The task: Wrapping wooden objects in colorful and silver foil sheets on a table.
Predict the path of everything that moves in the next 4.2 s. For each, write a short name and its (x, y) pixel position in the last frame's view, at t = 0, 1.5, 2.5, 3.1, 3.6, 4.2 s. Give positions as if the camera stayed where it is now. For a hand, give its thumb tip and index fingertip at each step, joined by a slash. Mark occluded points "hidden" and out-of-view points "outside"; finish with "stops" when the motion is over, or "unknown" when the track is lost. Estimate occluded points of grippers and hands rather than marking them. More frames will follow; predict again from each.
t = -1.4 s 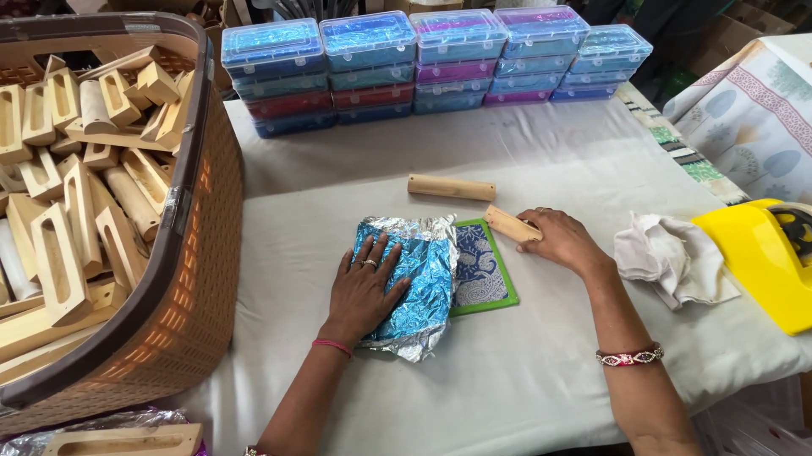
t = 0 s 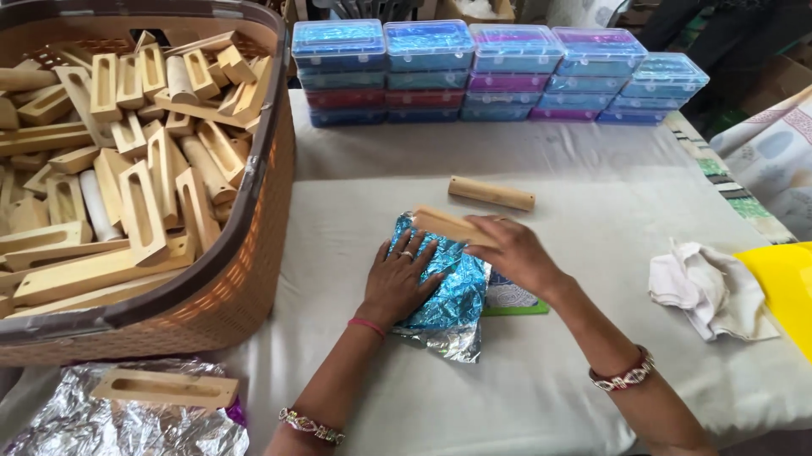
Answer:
rounded wooden holder: (457, 229) (446, 240) stops
left hand: (442, 275)/(433, 241) (414, 252)/(407, 217) (405, 247)/(408, 223) (409, 254)/(408, 222) (410, 254)/(402, 212) (412, 254)/(391, 201)
right hand: (465, 253)/(467, 217) (459, 262)/(455, 233) (484, 261)/(487, 240) (474, 262)/(476, 235) (475, 258)/(473, 231) (474, 259)/(477, 236)

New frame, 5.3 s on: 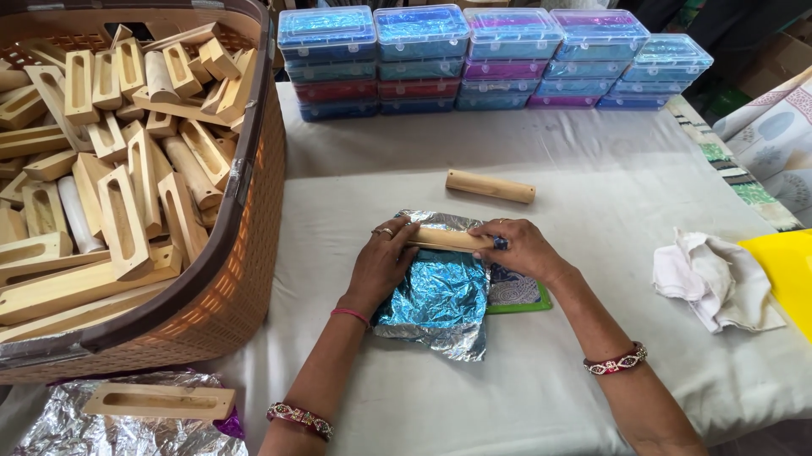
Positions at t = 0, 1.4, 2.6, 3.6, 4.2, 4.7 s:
left hand: (414, 248)/(416, 225) (408, 250)/(415, 232) (406, 260)/(409, 228) (396, 251)/(397, 242) (407, 255)/(401, 218) (403, 255)/(404, 232)
right hand: (473, 259)/(471, 234) (484, 232)/(478, 230) (474, 264)/(472, 244) stops

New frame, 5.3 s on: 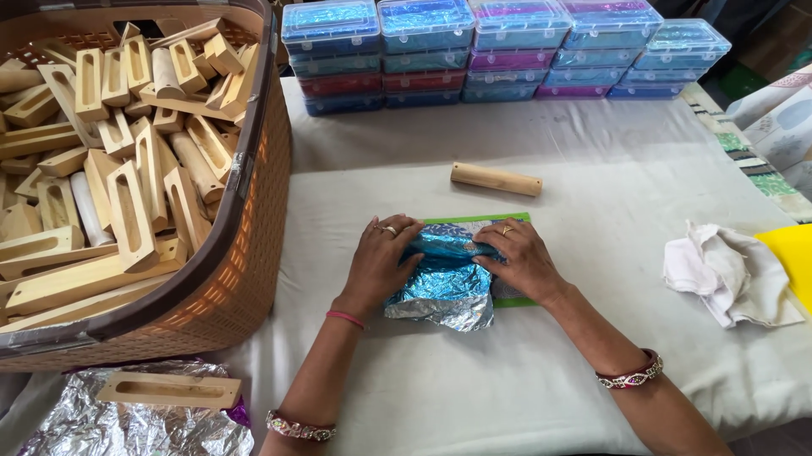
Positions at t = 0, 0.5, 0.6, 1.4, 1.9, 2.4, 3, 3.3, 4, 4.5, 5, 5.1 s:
left hand: (421, 257)/(421, 225) (414, 254)/(421, 236) (414, 252)/(421, 236) (414, 260)/(409, 241) (410, 263)/(406, 237) (405, 250)/(402, 218) (412, 257)/(411, 239) (412, 259)/(411, 240) (425, 300)/(417, 223) (413, 270)/(409, 251) (406, 275)/(405, 247) (398, 279)/(391, 231)
right hand: (474, 263)/(477, 243) (475, 253)/(478, 232) (470, 258)/(469, 238) (469, 266)/(470, 246) (465, 265)/(461, 240) (465, 266)/(464, 243) (474, 253)/(474, 233) (470, 259)/(469, 243) (469, 265)/(469, 249) (468, 271)/(471, 252) (464, 272)/(459, 247) (464, 273)/(460, 247)

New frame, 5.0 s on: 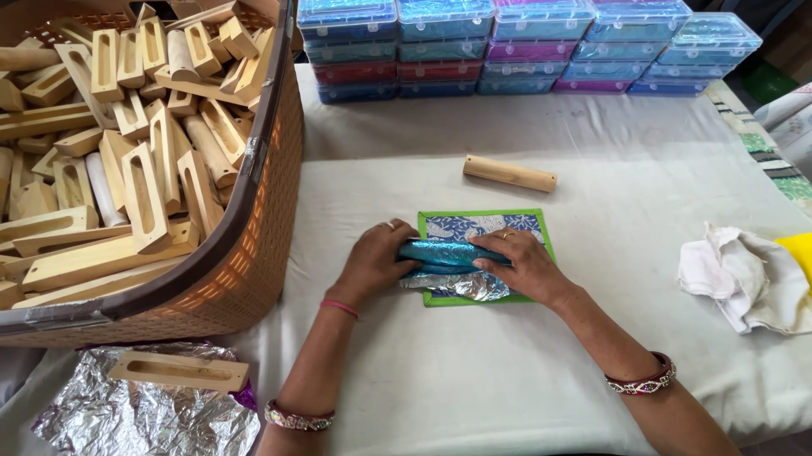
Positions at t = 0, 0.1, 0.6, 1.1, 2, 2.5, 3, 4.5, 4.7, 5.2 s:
blue and silver foil sheet: (450, 265) (450, 265) (449, 262) (454, 263) (453, 260) (451, 250) (453, 245) (451, 248) (441, 251) (443, 250)
left hand: (416, 267)/(415, 239) (408, 271)/(402, 223) (423, 256)/(416, 240) (421, 262)/(415, 249) (421, 258)/(414, 248) (420, 249)/(412, 241) (415, 238)/(408, 235) (418, 246)/(412, 237) (420, 253)/(412, 238) (426, 267)/(415, 237)
right hand: (474, 267)/(471, 241) (475, 268)/(471, 241) (472, 270)/(472, 247) (501, 235)/(495, 227) (493, 274)/(494, 225) (514, 251)/(512, 220) (508, 250)/(511, 221) (492, 227)/(487, 209) (472, 252)/(464, 229) (475, 259)/(468, 235)

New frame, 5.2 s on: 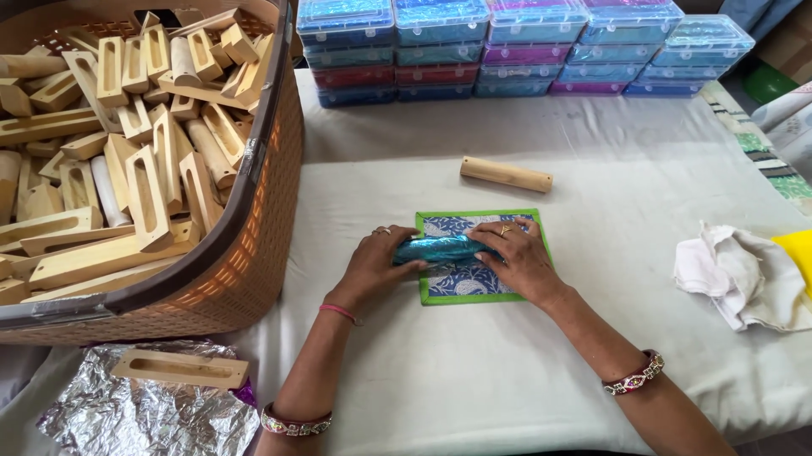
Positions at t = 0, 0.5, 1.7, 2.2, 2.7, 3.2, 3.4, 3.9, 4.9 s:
blue and silver foil sheet: (444, 251) (445, 254) (454, 258) (448, 261) (453, 262) (463, 263) (463, 259) (434, 224) (407, 143)
left hand: (427, 268)/(416, 238) (420, 268)/(417, 246) (415, 276)/(415, 255) (413, 280)/(416, 254) (413, 277)/(417, 253) (415, 272)/(419, 250) (417, 263)/(418, 243) (381, 214)/(377, 198) (379, 223)/(376, 202)
right hand: (477, 260)/(469, 236) (470, 261)/(465, 234) (488, 276)/(489, 245) (472, 281)/(466, 250) (477, 277)/(471, 248) (484, 275)/(474, 243) (481, 273)/(476, 238) (468, 238)/(463, 208) (443, 154)/(438, 123)

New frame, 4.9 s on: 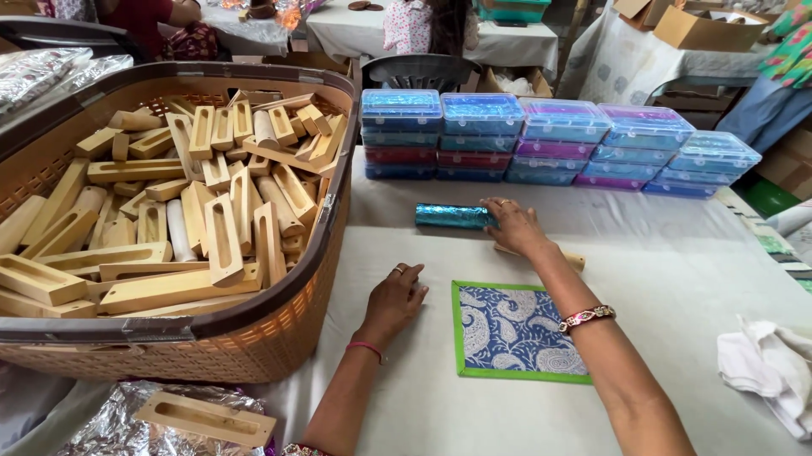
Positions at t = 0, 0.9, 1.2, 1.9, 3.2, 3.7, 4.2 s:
blue and silver foil sheet: (457, 217) (446, 219) (441, 224) (434, 222) (447, 210) stops
rounded wooden holder: (539, 255) (539, 255) (539, 255) (539, 255) (541, 253) (523, 281) (519, 297)
left hand: (425, 290)/(421, 269) (426, 291)/(421, 268) (427, 289)/(424, 273) (429, 289)/(427, 275) (431, 294)/(429, 282) (430, 301)/(427, 288) (431, 303)/(428, 289)
right hand: (484, 231)/(480, 202) (453, 227)/(451, 209) (446, 229)/(446, 214) (442, 228)/(440, 211) (547, 272)/(547, 247) (535, 297)/(525, 270) (533, 323)/(528, 281)

